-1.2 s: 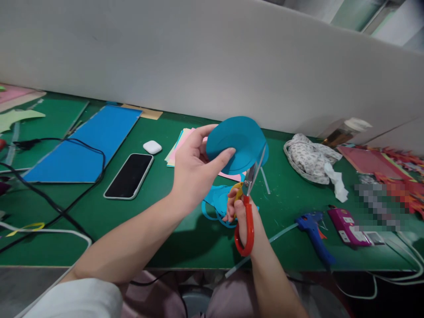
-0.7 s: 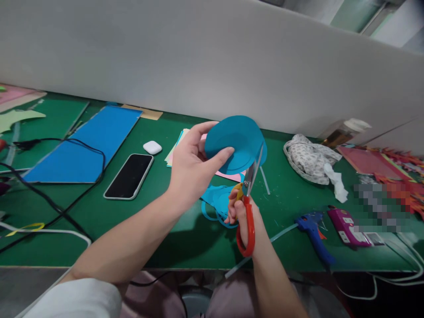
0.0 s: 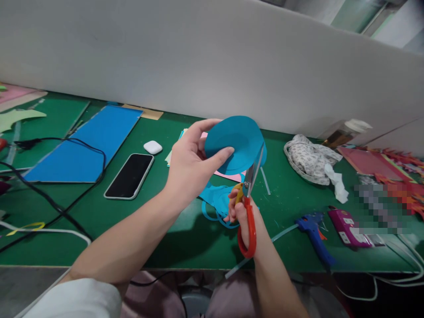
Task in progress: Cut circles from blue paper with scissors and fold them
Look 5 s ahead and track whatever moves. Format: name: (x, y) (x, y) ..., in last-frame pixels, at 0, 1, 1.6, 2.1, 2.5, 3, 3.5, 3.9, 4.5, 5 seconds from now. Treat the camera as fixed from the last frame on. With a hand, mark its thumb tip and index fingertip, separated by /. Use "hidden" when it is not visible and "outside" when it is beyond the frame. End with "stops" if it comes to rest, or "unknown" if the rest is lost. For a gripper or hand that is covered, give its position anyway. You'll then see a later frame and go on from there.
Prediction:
blue paper circles: (235, 145) (234, 145) (231, 144) (229, 144) (226, 144) (224, 145) (222, 146) (221, 146) (229, 153) (229, 153)
left hand: (232, 151)/(223, 124) (232, 150)/(223, 124) (230, 148)/(222, 119) (227, 149)/(221, 116) (226, 149)/(221, 116) (223, 149)/(221, 117) (223, 149)/(219, 116) (223, 149)/(219, 118) (230, 156)/(228, 125) (230, 156)/(227, 124)
right hand: (231, 200)/(227, 198) (233, 197)/(230, 199) (231, 199)/(231, 201) (229, 199)/(231, 202) (231, 200)/(231, 206) (234, 202)/(234, 208) (234, 202)/(236, 209) (235, 205)/(234, 206) stops

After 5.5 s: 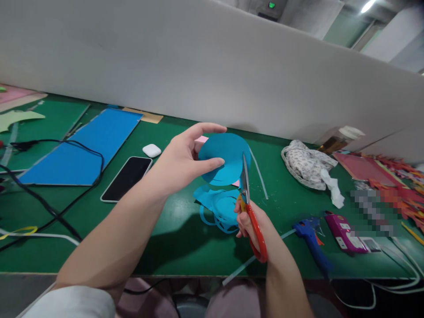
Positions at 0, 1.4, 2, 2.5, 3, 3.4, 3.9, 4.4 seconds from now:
blue paper circles: (224, 159) (219, 162) (244, 201) (243, 194) (242, 195) (243, 195) (243, 195) (226, 152)
scissors with red and yellow handles: (247, 202) (255, 203) (267, 200) (278, 192) (280, 192) (281, 193) (281, 192) (264, 197)
left hand: (227, 161)/(227, 131) (222, 163)/(226, 138) (238, 205)/(256, 182) (244, 192)/(252, 172) (245, 193)/(251, 174) (245, 192)/(251, 176) (246, 193)/(251, 178) (225, 151)/(220, 131)
right hand: (238, 210)/(233, 213) (245, 218)/(250, 219) (245, 200)/(257, 197) (250, 193)/(263, 194) (251, 193)/(264, 195) (251, 193)/(265, 194) (250, 193)/(264, 195) (257, 213)/(244, 205)

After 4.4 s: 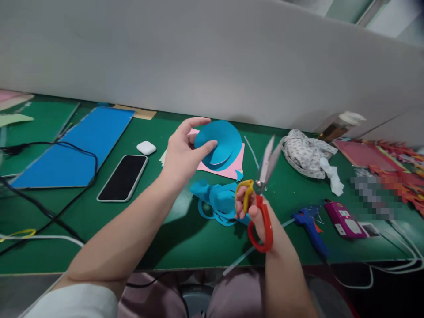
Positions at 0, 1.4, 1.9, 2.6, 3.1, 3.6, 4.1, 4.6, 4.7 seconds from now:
blue paper circles: (219, 145) (230, 149) (230, 148) (227, 146) (225, 145) (222, 145) (221, 147) (224, 149) (224, 149)
scissors with red and yellow handles: (258, 189) (241, 192) stops
left hand: (217, 143)/(210, 123) (227, 153)/(215, 135) (228, 152)/(215, 132) (224, 149)/(213, 125) (224, 148)/(214, 122) (221, 147)/(212, 120) (220, 147)/(214, 122) (224, 152)/(219, 125) (224, 152)/(218, 125)
right hand: (251, 206)/(239, 198) (223, 197)/(222, 197) (226, 196)/(223, 199) (226, 197)/(224, 202) (228, 197)/(224, 203) stops

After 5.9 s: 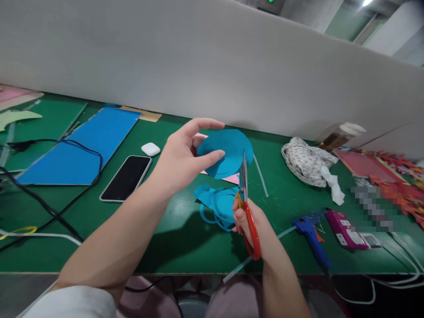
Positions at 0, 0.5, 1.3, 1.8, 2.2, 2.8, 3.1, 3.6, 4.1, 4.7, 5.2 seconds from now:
blue paper circles: (225, 154) (222, 153) (227, 161) (229, 163) (226, 163) (221, 164) (219, 164) (219, 166) (222, 173) stops
scissors with red and yellow handles: (244, 200) (245, 200) (248, 201) (248, 200) (248, 201) (247, 203) (247, 204) (249, 204) stops
left hand: (225, 154)/(223, 127) (222, 154)/(222, 127) (230, 161)/(229, 134) (232, 162)/(231, 135) (230, 162)/(231, 135) (225, 162)/(228, 137) (220, 164)/(225, 137) (220, 165)/(226, 140) (224, 172)/(233, 147) stops
right hand: (232, 207)/(232, 211) (233, 207)/(233, 213) (237, 209)/(232, 207) (239, 208)/(232, 206) (238, 209)/(233, 209) (236, 212)/(235, 216) (237, 211)/(237, 218) (241, 213)/(240, 219) (239, 215)/(237, 214) stops

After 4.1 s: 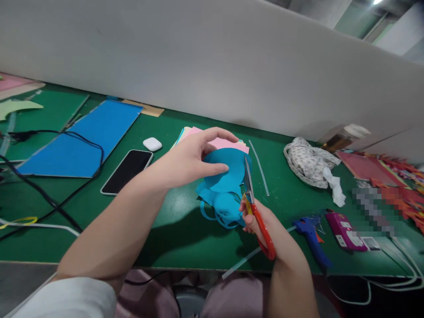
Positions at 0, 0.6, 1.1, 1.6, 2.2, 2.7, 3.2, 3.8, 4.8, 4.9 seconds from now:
blue paper circles: (226, 170) (226, 170) (224, 171) (223, 174) (231, 184) (234, 188) (234, 189) (233, 190) (236, 194) (236, 194)
scissors with red and yellow handles: (252, 202) (253, 203) (253, 203) (256, 206) (261, 209) (263, 209) (263, 210) (263, 211) (268, 215) (268, 216)
left hand: (228, 168)/(238, 144) (228, 168)/(237, 145) (227, 170)/(237, 146) (224, 173)/(238, 150) (234, 183)/(248, 163) (236, 187)/(250, 169) (237, 187)/(251, 169) (236, 188)/(250, 171) (240, 193)/(256, 178) (240, 193)/(256, 178)
right hand: (241, 213)/(238, 212) (243, 211)/(238, 211) (243, 211)/(239, 213) (246, 215)/(247, 218) (254, 221)/(252, 222) (255, 223)/(253, 222) (255, 223)/(255, 225) (260, 223)/(257, 226) (265, 232)/(267, 234) (266, 232)/(267, 235)

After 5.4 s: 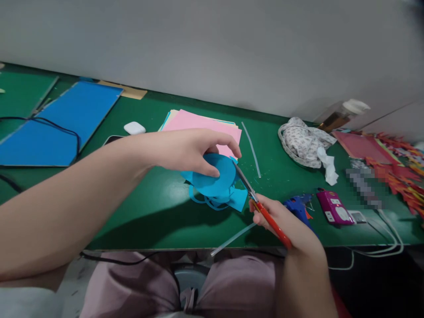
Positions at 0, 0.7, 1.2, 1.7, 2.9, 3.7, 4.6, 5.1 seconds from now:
blue paper circles: (215, 175) (218, 177) (216, 177) (214, 177) (211, 178) (241, 190) (237, 177) (238, 178)
scissors with red and yellow handles: (254, 196) (254, 196) (254, 197) (254, 198) (256, 198) (289, 178) (280, 173) (279, 173)
left hand: (218, 173)/(239, 159) (223, 176)/(243, 161) (220, 176)/(242, 162) (217, 176)/(241, 163) (215, 179)/(241, 167) (249, 190)/(258, 152) (246, 178)/(232, 161) (244, 178)/(231, 160)
right hand: (248, 214)/(252, 215) (249, 214)/(250, 216) (254, 216)/(253, 217) (254, 216)/(253, 218) (255, 214)/(258, 217) (255, 183)/(263, 173) (249, 179)/(259, 174) (248, 179)/(257, 175)

